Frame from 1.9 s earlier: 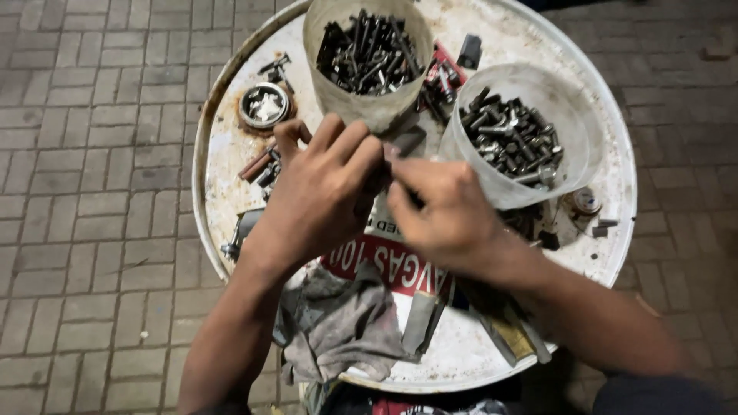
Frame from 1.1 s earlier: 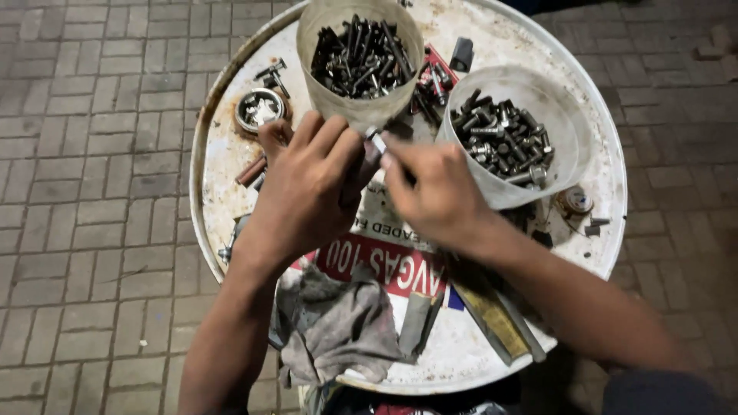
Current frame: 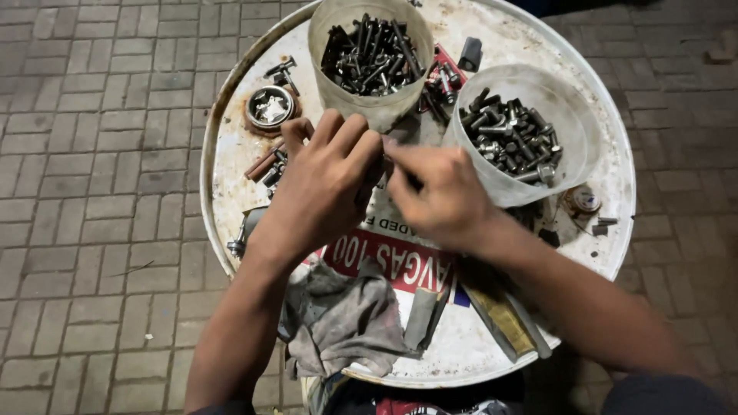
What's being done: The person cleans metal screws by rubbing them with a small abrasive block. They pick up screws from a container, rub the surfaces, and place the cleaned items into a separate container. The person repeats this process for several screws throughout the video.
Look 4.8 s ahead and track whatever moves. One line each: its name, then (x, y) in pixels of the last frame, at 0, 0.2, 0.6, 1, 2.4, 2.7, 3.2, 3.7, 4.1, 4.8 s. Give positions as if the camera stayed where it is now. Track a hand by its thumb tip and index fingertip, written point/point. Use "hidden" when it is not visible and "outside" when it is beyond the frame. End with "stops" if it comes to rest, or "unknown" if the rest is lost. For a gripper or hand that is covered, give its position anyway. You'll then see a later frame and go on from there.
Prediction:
left hand: (333, 182)/(370, 154) (335, 179)/(370, 155) (337, 179)/(367, 157) (327, 184)/(371, 152) (349, 173)/(375, 145) (354, 170)/(371, 152) (336, 182)/(375, 145) (349, 179)/(378, 136) (354, 166)/(375, 140) (371, 155)/(374, 143)
right hand: (393, 173)/(378, 144) (391, 170)/(373, 137) (391, 168)/(381, 140) (395, 154)/(389, 130) (390, 169)/(379, 137) (393, 161)/(386, 132) (394, 151)/(388, 126) (391, 175)/(376, 147) (397, 151)/(387, 127) (394, 148)/(389, 121)

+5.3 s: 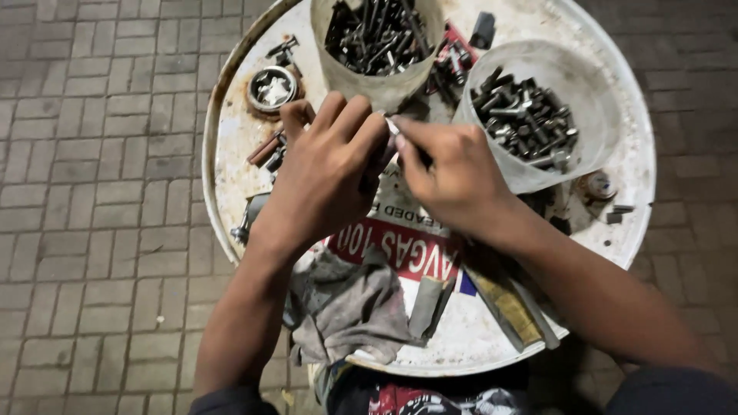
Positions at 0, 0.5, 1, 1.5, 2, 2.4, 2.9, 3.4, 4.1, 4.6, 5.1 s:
left hand: (341, 165)/(378, 134) (351, 171)/(376, 144) (343, 175)/(380, 129) (354, 167)/(379, 137) (359, 165)/(377, 149) (343, 166)/(378, 136) (364, 160)/(379, 148) (371, 159)/(380, 141) (367, 160)/(380, 140) (375, 141)/(370, 137) (369, 163)/(362, 138)
right hand: (397, 142)/(389, 116) (400, 163)/(388, 131) (396, 147)/(390, 114) (400, 152)/(390, 123) (389, 170)/(390, 185) (401, 155)/(387, 126) (394, 165)/(385, 159) (400, 137)/(391, 116) (393, 167)/(384, 153) (399, 139)/(382, 119) (394, 142)/(384, 118)

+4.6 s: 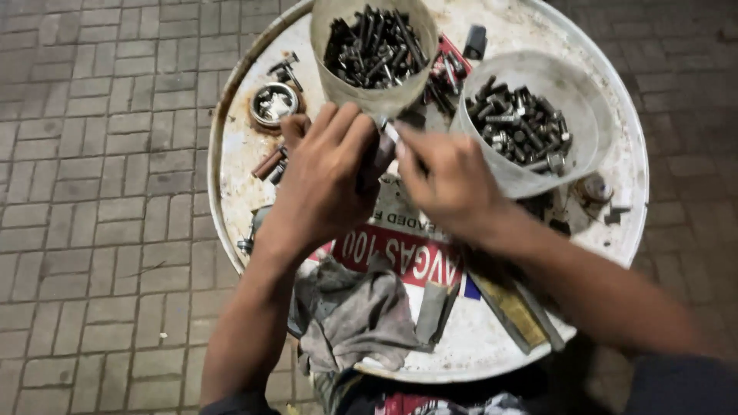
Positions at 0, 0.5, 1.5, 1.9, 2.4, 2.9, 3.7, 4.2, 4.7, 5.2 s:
flat file wrapped in reddish sandpaper: (384, 150) (378, 149) (374, 147) (380, 142) (388, 137) (423, 175) stops
short thick silver flange bolt: (390, 131) (387, 129) (384, 130) (406, 113) (441, 106) (418, 133) (408, 153) (439, 124) (457, 108) (460, 119)
left hand: (373, 150)/(369, 147) (368, 172)/(361, 148) (374, 169)/(360, 143) (370, 162)/(353, 141) (367, 184)/(353, 142) (394, 154)/(381, 131) (400, 160)/(388, 136) (419, 142)/(419, 112) (450, 142)/(451, 100) (441, 150)/(447, 105)
right hand: (396, 148)/(380, 129) (392, 151)/(382, 128) (393, 152)/(379, 128) (424, 134)/(403, 120) (470, 118)/(446, 122) (441, 150)/(438, 132) (423, 168)/(419, 147) (459, 120)/(458, 111) (477, 111)/(476, 95) (473, 128)/(481, 100)

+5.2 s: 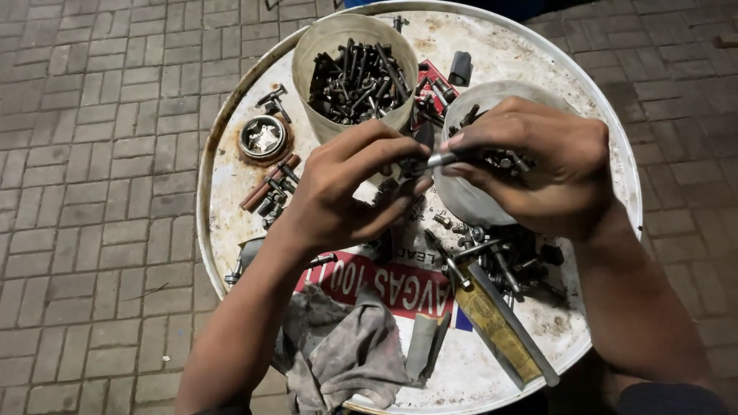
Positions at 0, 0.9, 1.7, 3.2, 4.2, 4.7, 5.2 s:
flat file wrapped in reddish sandpaper: (413, 190) (403, 193) (378, 188) (370, 154) (363, 171) (359, 174) (360, 177)
left hand: (417, 190)/(418, 148) (399, 240)/(367, 204) (362, 223)/(374, 142) (342, 178)/(343, 140) (333, 206)/(338, 157) (329, 208)/(326, 179) (337, 219)/(326, 186)
right hand: (444, 171)/(449, 145) (514, 155)/(508, 152) (554, 75)/(555, 68) (520, 172)/(519, 149) (489, 184)/(461, 168) (505, 170)/(491, 163) (510, 145)/(494, 129)

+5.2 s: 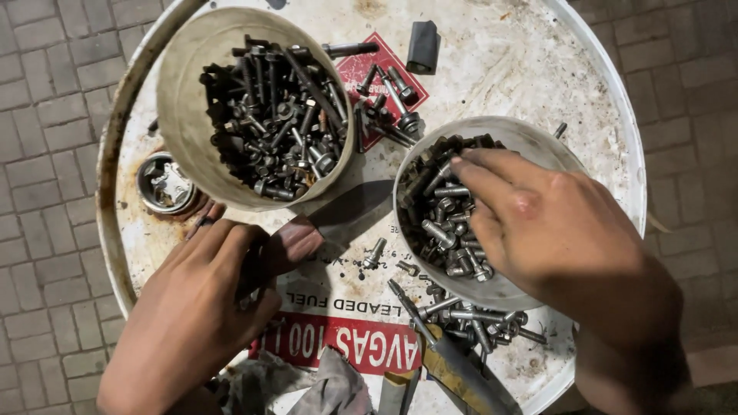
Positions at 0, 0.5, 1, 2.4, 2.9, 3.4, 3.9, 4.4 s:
flat file wrapped in reddish sandpaper: (295, 240) (281, 258) (257, 341) (228, 377) (238, 363) (242, 383) (227, 387) (237, 387)
long thin metal bolt: hidden hidden hidden (246, 350) (251, 353) (276, 315) (248, 331) (241, 388)
left hand: (274, 297)/(252, 260) (272, 309)/(220, 237) (240, 356)/(209, 325) (253, 361)/(183, 389) (257, 352)/(196, 384) (257, 366)/(193, 395) (252, 373)/(181, 396) (267, 380)/(193, 394)
right hand: (479, 208)/(460, 168) (339, 108)/(332, 129) (268, 196)/(316, 232) (278, 389)/(267, 360) (278, 382)/(268, 363) (298, 343)/(295, 332) (282, 364)/(276, 350) outside/(266, 395)

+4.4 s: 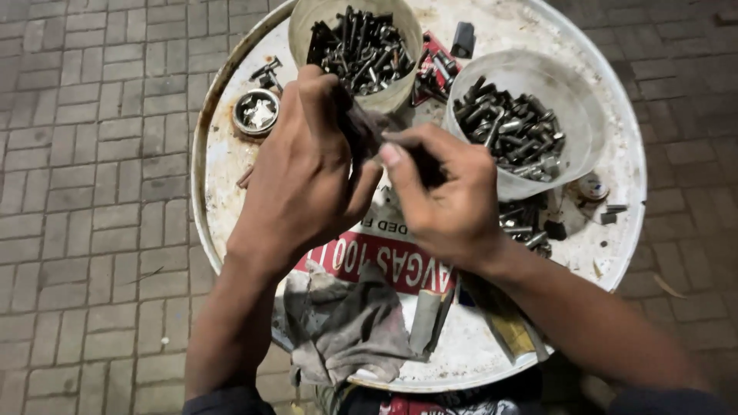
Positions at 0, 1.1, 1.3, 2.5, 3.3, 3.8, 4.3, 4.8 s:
flat file wrapped in reddish sandpaper: (366, 127) (361, 123) (357, 135) (346, 140) (360, 129) (362, 132) (369, 129) (378, 124)
long thin metal bolt: (369, 127) (366, 117) (374, 127) (355, 131) (366, 123) (386, 125) (376, 134) (368, 127)
left hand: (377, 147)/(349, 101) (387, 146)/(341, 106) (372, 144)/(329, 99) (363, 156)/(296, 69) (366, 160)/(334, 92) (361, 159)/(327, 93) (371, 154)/(340, 95) (392, 156)/(350, 82)
right hand: (386, 151)/(378, 153) (385, 158)/(378, 153) (385, 155)/(381, 159) (376, 175)/(373, 160) (386, 158)/(383, 159) (393, 149)/(390, 156) (388, 148)/(388, 157) (383, 163)/(375, 159)

